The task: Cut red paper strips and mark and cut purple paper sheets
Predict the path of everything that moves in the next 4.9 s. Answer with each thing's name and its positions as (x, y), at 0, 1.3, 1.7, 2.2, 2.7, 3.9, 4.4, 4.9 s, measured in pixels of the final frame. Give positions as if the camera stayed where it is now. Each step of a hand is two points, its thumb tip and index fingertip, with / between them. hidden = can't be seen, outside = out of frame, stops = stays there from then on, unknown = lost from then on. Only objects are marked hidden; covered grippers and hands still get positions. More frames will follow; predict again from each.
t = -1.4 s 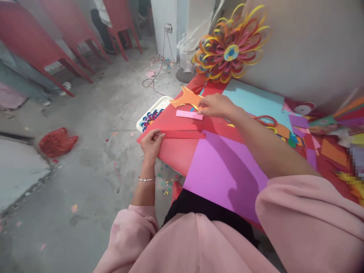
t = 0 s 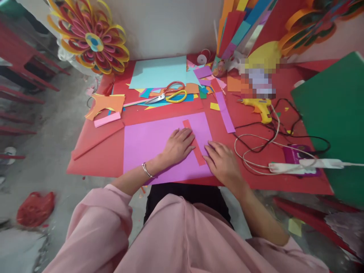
red paper strip: (194, 143) (193, 147) (193, 148) (169, 135) (172, 131) (172, 129) (169, 127) (166, 123)
left hand: (194, 147)/(195, 138) (192, 144)/(198, 143) (184, 134)/(187, 139) (167, 112)/(168, 112) (162, 110)/(163, 113) (162, 106)/(160, 114) (154, 98)/(156, 109) (149, 95)/(153, 109)
right hand: (205, 155)/(202, 147) (198, 139)/(197, 131) (193, 125)/(197, 126) (164, 108)/(172, 111) (164, 109)/(167, 111) (166, 110)/(168, 113) (161, 115)/(165, 117) (160, 116)/(166, 119)

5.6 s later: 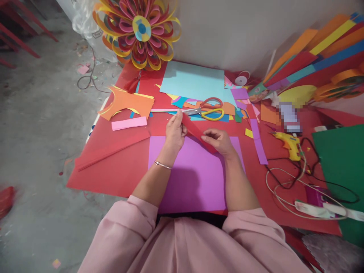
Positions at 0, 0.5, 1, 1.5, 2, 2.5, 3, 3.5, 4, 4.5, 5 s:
red paper strip: (199, 134) (210, 127) (210, 127) (210, 147) (211, 166) (209, 166) (210, 166) (210, 168) (212, 168) (230, 172) (239, 179)
red paper strip: hidden hidden (242, 115) (222, 129) (211, 125) (213, 126) stops
pink pencil: hidden hidden hidden hidden hidden hidden hidden (267, 94) (249, 188) (262, 186) (271, 186)
left hand: (179, 104)/(186, 118) (202, 128)/(199, 121) (203, 130)/(198, 133) (213, 133)/(200, 143) (210, 147)/(207, 147) (210, 147)/(209, 144) (212, 149)/(211, 142) (217, 172)/(215, 168) (217, 180)/(222, 166) (238, 185)/(240, 167) (244, 194)/(243, 176)
right hand: (200, 138)/(201, 138) (231, 124)/(227, 119) (228, 121)/(226, 116) (223, 124)/(221, 127) (214, 109)/(209, 109) (208, 114)/(203, 110) (254, 112)/(254, 112) (273, 110)/(274, 109) (244, 183)/(238, 179) (253, 176)/(246, 173) (266, 177)/(256, 172)

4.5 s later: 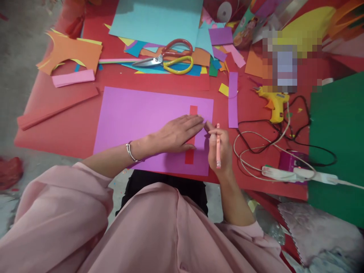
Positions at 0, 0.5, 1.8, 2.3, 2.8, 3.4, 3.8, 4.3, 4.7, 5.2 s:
red paper strip: (192, 135) (201, 142) (206, 145) (207, 146) stops
pink pencil: (218, 146) (228, 146) (221, 144) (221, 143) (228, 143) (233, 144) (233, 144) (225, 143) stops
left hand: (198, 148)/(204, 129) (204, 157)/(207, 139) (207, 164)/(211, 141) unknown
right hand: (210, 135)/(205, 134) (222, 135)/(217, 132) (219, 135)/(213, 127) (220, 134)/(213, 128) (225, 136)/(216, 130) (228, 135)/(220, 131) (227, 134)/(221, 131) (222, 133)/(215, 130) stops

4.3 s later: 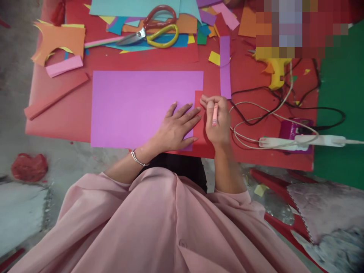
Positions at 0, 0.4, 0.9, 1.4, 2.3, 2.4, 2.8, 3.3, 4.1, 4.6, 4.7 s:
pink pencil: (216, 113) (215, 113) (215, 113) (236, 90) (236, 71) (236, 71) (240, 70) (242, 70) (243, 70) (214, 94) (204, 98)
right hand: (210, 102)/(205, 101) (211, 103)/(205, 101) (210, 102)/(206, 102) (226, 74)/(214, 81) (210, 72)/(209, 86) (210, 72)/(208, 86) (214, 69)/(211, 85) (216, 68)/(213, 84) (218, 68)/(214, 83) (198, 81)/(194, 76) (192, 83)/(189, 77)

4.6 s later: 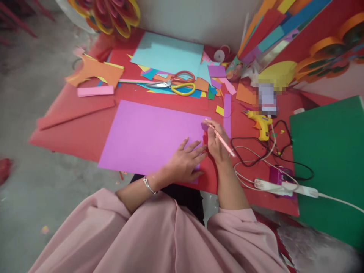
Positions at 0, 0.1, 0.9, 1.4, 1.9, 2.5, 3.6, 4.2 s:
red paper strip: (203, 158) (202, 158) (167, 153) (139, 145) (138, 141) (138, 140) stops
large purple paper sheet: (158, 140) (158, 140) (182, 147) (180, 142) stops
pink pencil: (221, 139) (212, 139) (190, 145) (181, 138) (147, 137) (145, 137) (148, 136) (148, 135)
left hand: (203, 172)/(209, 154) (201, 172)/(206, 154) (167, 165)/(169, 148) (134, 152)/(144, 142) (135, 151)/(142, 139) stops
right hand: (209, 127)/(205, 121) (205, 127)/(201, 121) (182, 138)/(183, 135) (176, 133)/(177, 129) (138, 133)/(142, 127) (137, 130)/(142, 124) (142, 130)/(143, 125) (142, 131)/(143, 124)

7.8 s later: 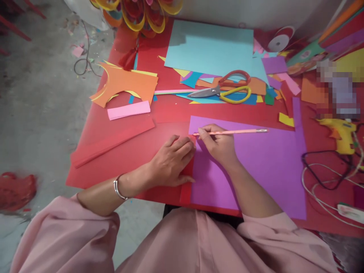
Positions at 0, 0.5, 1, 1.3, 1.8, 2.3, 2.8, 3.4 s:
red paper strip: (189, 168) (189, 168) (189, 168) (189, 168) (189, 168) (189, 168) (189, 168) (179, 192)
pink pencil: (230, 132) (229, 132) (229, 131) (228, 131) (234, 129) (224, 134) (213, 143) (199, 223)
left hand: (200, 184)/(196, 152) (200, 184)/(198, 152) (199, 184)/(197, 152) (199, 183)/(197, 152) (198, 181)/(197, 152) (199, 183)/(199, 151) (195, 171)/(199, 150) (175, 183)/(176, 164)
right hand: (199, 129)/(199, 136) (197, 129)/(197, 136) (198, 129)/(198, 135) (197, 129)/(196, 135) (202, 127)/(202, 136) (193, 132)/(193, 137) (199, 126)/(193, 129) (187, 227)/(184, 213)

